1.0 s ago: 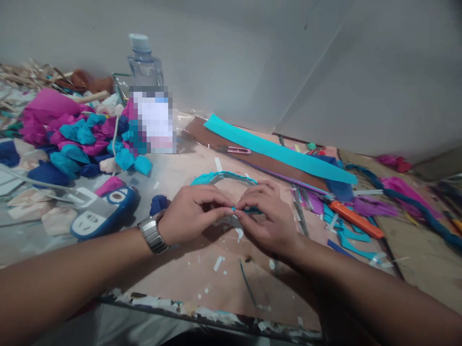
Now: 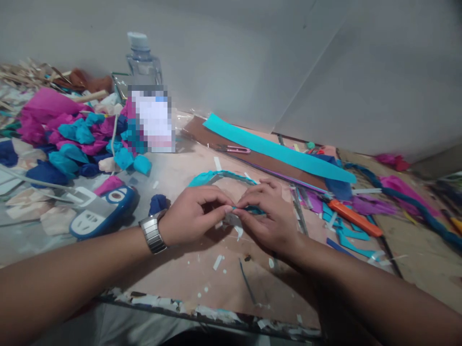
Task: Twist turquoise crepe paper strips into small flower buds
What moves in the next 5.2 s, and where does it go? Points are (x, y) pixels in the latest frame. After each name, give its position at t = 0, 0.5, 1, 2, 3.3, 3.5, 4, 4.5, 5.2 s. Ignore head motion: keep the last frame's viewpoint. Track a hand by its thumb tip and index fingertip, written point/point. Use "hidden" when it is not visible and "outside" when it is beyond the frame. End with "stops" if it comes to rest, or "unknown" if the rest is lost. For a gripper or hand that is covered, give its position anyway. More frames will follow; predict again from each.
twisted turquoise crepe paper strip: (248, 210) (249, 210) (248, 212) (249, 212) (237, 214) (237, 214) (247, 210) (252, 209) (245, 210)

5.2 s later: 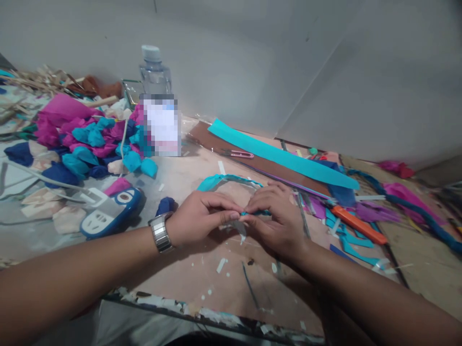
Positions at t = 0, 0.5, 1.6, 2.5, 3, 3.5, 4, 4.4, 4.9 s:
twisted turquoise crepe paper strip: (249, 213) (248, 216) (249, 214) (247, 212) (239, 209) (246, 213) (245, 212) stops
left hand: (242, 217)/(245, 215) (238, 209)/(239, 214) (243, 218)/(246, 218) (236, 207)/(241, 210) (232, 204)/(239, 207) (236, 208)/(242, 212) (237, 207)/(240, 212) (239, 207)/(238, 220) (241, 216)/(239, 218)
right hand: (240, 216)/(248, 213) (238, 215)/(244, 214) (241, 214)/(246, 211) (241, 214)/(245, 207) (239, 212)/(239, 209) (242, 212)/(245, 213) (241, 211)/(245, 212) (239, 213)/(237, 207) (243, 211)/(243, 211)

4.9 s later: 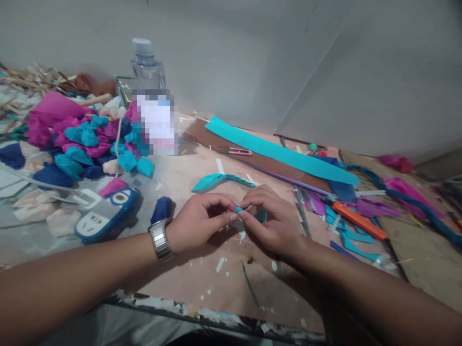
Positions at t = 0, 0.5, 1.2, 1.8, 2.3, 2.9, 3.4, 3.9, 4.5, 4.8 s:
right hand: (241, 210)/(241, 210) (240, 222)/(241, 219) (238, 214)/(239, 212) (238, 218)/(237, 212) (240, 216)/(241, 216) (238, 215)/(236, 210) (236, 218)/(238, 213) (234, 218)/(241, 215) (234, 228)/(242, 212) (238, 214)/(243, 212)

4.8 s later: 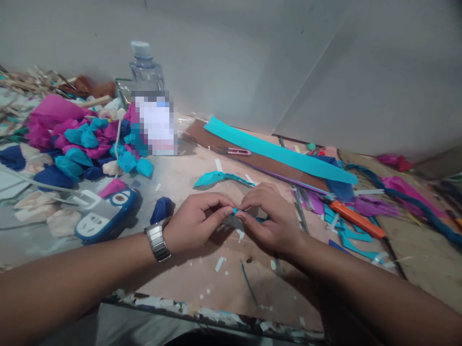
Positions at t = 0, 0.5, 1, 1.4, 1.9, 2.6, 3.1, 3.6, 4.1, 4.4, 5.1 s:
left hand: (234, 208)/(237, 215) (236, 210)/(242, 215) (237, 208)/(239, 217) (240, 212)/(233, 215) (237, 208)/(230, 217) (240, 220)/(237, 219) (238, 212)/(238, 215) (234, 206)/(235, 209) (233, 207)/(238, 209) (234, 210)/(238, 208) (230, 205)/(240, 206)

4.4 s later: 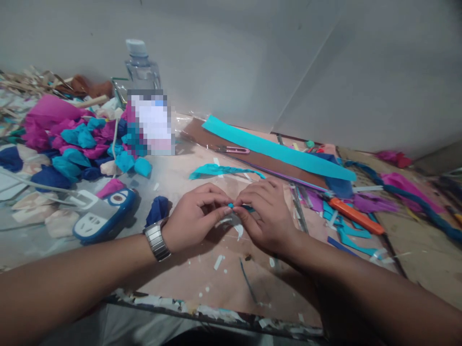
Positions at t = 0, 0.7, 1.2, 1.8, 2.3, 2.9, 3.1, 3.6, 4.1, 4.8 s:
twisted turquoise crepe paper strip: (232, 206) (231, 205) (242, 201) (236, 205) (237, 205) (244, 208) (237, 206) (236, 205) (237, 208) (242, 210)
left hand: (231, 208)/(235, 206) (228, 204)/(238, 204) (232, 206)/(239, 207) (238, 209)/(232, 209) (239, 204)/(227, 214) (234, 211)/(233, 209) (236, 211)/(232, 209) (233, 204)/(233, 206) (232, 208)/(240, 210) (234, 209)/(242, 216)
right hand: (235, 205)/(237, 208) (235, 205)/(237, 204) (236, 205)/(225, 200) (240, 203)/(238, 203) (241, 205)/(239, 203) (236, 208)/(232, 207) (236, 208)/(234, 204) (235, 208)/(240, 207) (233, 211)/(241, 207) (230, 214)/(242, 208)

